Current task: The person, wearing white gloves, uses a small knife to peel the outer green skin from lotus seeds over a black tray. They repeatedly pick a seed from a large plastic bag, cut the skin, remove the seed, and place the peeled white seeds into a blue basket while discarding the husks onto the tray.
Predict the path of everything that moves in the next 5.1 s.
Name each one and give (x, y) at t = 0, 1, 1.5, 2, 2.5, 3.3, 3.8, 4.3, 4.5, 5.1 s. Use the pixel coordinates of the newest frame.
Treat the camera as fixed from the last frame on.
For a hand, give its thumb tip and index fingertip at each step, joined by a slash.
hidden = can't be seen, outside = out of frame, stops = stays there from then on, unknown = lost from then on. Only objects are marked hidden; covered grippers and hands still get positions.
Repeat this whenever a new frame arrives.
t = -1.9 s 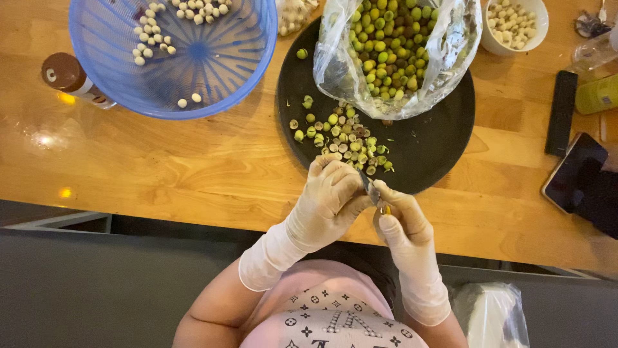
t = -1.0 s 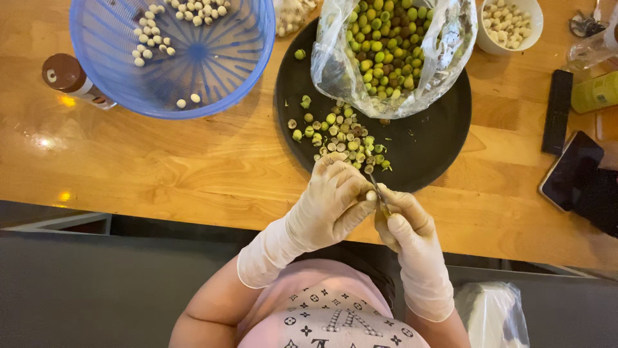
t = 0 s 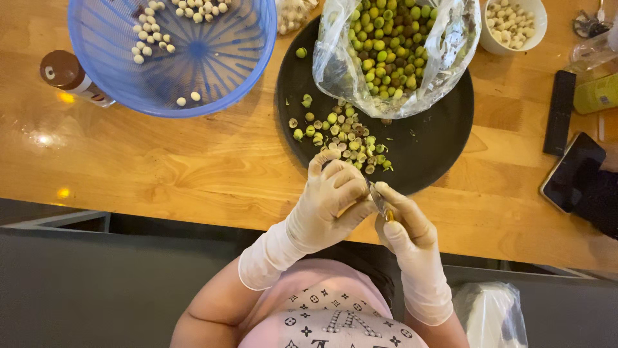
small knife with yellow handle: (380, 202) (386, 199) (381, 193) (373, 192) (375, 190) (390, 168) (381, 158) (382, 158) (385, 159) (368, 184)
lotus seed: (371, 197) (375, 188) (373, 188) (369, 188) (370, 169) hidden hidden (238, 53) stops
left hand: (375, 206)/(367, 199) (378, 198)/(378, 178) (376, 193)/(378, 182) (365, 193)/(358, 189) (359, 179)/(366, 174) (317, 147)/(319, 141) (266, 69)/(251, 46) (368, 49)/(360, 41) (373, 48)/(369, 42) (358, 183)/(355, 176)
right hand: (387, 224)/(382, 190) (392, 220)/(381, 183) (393, 211)/(380, 186) (379, 214)/(379, 179) (378, 200)/(372, 177) (400, 173)/(388, 150) (387, 174)/(381, 153) (387, 174)/(379, 155) (390, 174)/(381, 154) (372, 206)/(372, 170)

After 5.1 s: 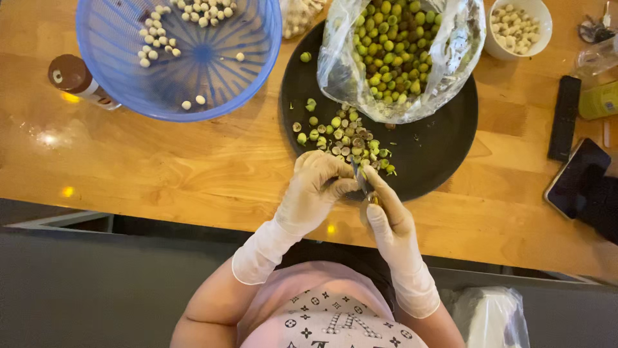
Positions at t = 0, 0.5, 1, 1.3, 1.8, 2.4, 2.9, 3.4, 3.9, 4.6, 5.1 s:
small knife with yellow handle: (366, 187) (365, 201) (371, 198) (377, 192) (368, 198) (368, 207) (376, 212) (376, 206) (382, 200) stops
lotus seed: (355, 177) (359, 188) (361, 186) (367, 183) (363, 194) (366, 200) (362, 203) (361, 200) (371, 195) stops
left hand: (356, 185)/(352, 179) (353, 198)/(353, 184) (358, 192)/(356, 179) (369, 190)/(366, 180) (362, 202)/(361, 187) (367, 209)/(362, 193) (367, 215)/(360, 206) (356, 206)/(362, 208) (369, 208)/(366, 193) (373, 206)/(374, 190) (374, 203)/(367, 189)
right hand: (369, 209)/(370, 173) (367, 220)/(369, 184) (376, 207)/(371, 188) (383, 202)/(379, 186) (373, 220)/(375, 186) (374, 229)/(373, 193) (388, 229)/(371, 200) (391, 226)/(374, 198) (394, 221)/(384, 194) (392, 219)/(381, 195) (382, 220)/(379, 187)

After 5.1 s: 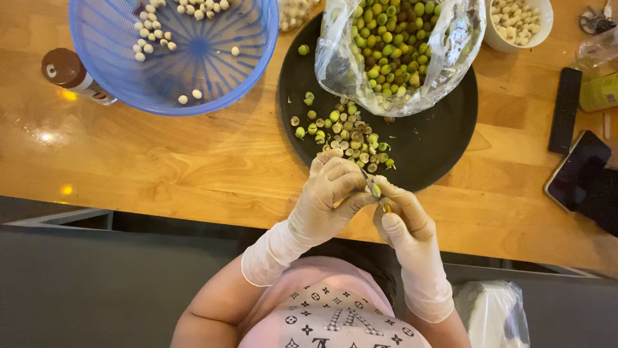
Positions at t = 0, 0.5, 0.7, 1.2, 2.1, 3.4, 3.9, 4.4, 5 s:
right hand: (385, 217)/(381, 183) (404, 217)/(384, 199) (391, 216)/(385, 194) (397, 220)/(388, 186) (405, 219)/(384, 197) (391, 211)/(388, 178) (389, 212)/(391, 178) (392, 210)/(386, 180) (387, 211)/(386, 182)

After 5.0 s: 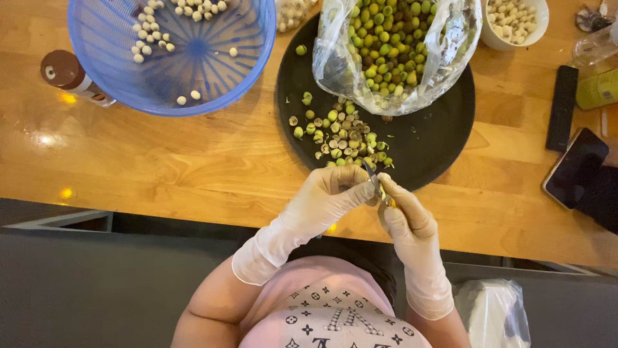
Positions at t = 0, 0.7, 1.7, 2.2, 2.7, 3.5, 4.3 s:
small knife with yellow handle: (380, 189) (418, 167) (370, 188) (373, 194) (384, 189) (385, 192) (396, 173)
left hand: (369, 190)/(374, 195) (375, 197)/(378, 178) (365, 199)/(370, 181) (365, 196)/(368, 187) (371, 195)/(375, 182) (366, 198)/(371, 182) (355, 178)/(368, 163)
right hand: (387, 211)/(385, 182) (419, 189)/(417, 159) (380, 209)/(380, 184) (380, 213)/(383, 183) (391, 207)/(383, 180) (392, 209)/(383, 181) (402, 194)/(400, 158)

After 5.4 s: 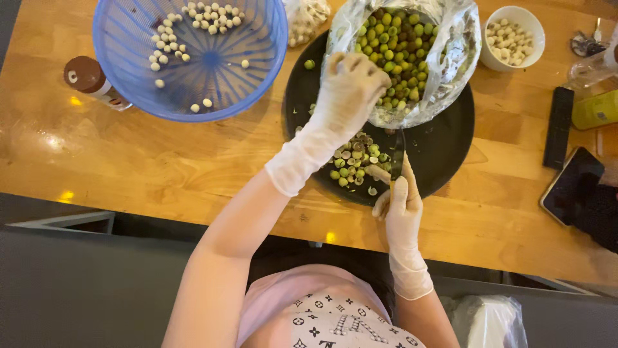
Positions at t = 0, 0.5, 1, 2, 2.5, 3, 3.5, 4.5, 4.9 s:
small knife with yellow handle: (397, 168) (399, 167) (404, 169) (363, 206) (365, 205) (375, 202) (372, 206) (380, 206) (376, 200)
lotus seed: hidden hidden hidden (355, 190) (360, 200) (369, 198) (368, 203) (372, 201) (369, 195)
left hand: (383, 90)/(384, 83) (393, 62)/(393, 56) (393, 79)/(395, 67) (352, 205)/(351, 192) (359, 205)/(358, 194) (371, 206)/(367, 199) (370, 211)/(369, 209) (373, 205)/(371, 201) (374, 205)/(364, 191)
right hand: (402, 178)/(402, 153) (405, 180)/(401, 158) (409, 180)/(402, 159) (369, 227)/(368, 194) (373, 224)/(370, 196) (384, 214)/(376, 203) (382, 227)/(376, 203) (394, 219)/(378, 205) (385, 220)/(375, 192)

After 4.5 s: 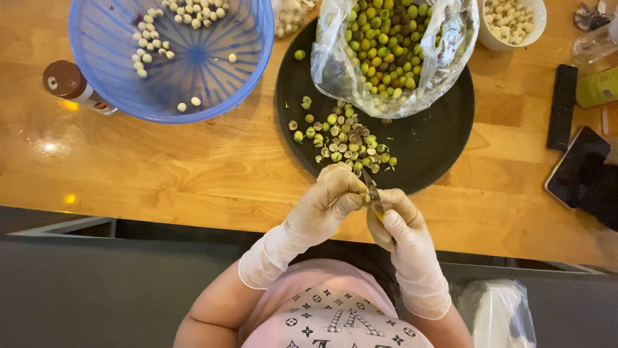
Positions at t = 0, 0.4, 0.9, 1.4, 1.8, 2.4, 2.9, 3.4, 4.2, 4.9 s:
small knife with yellow handle: (376, 201) (371, 195) (376, 199) (375, 199) (377, 198) (374, 193) (378, 194) (371, 194) (377, 192) (367, 190)
left hand: (367, 201)/(365, 197) (369, 201)/(358, 187) (372, 210)/(360, 192) (369, 203)/(367, 188) stops
right hand: (391, 214)/(373, 200) (381, 216)/(370, 187) (385, 209)/(373, 198) (387, 218)/(373, 194) (387, 214)/(373, 190) (382, 209)/(371, 188) (386, 213)/(374, 185) (381, 220)/(375, 187) (386, 212)/(378, 181) (376, 211)/(373, 180)

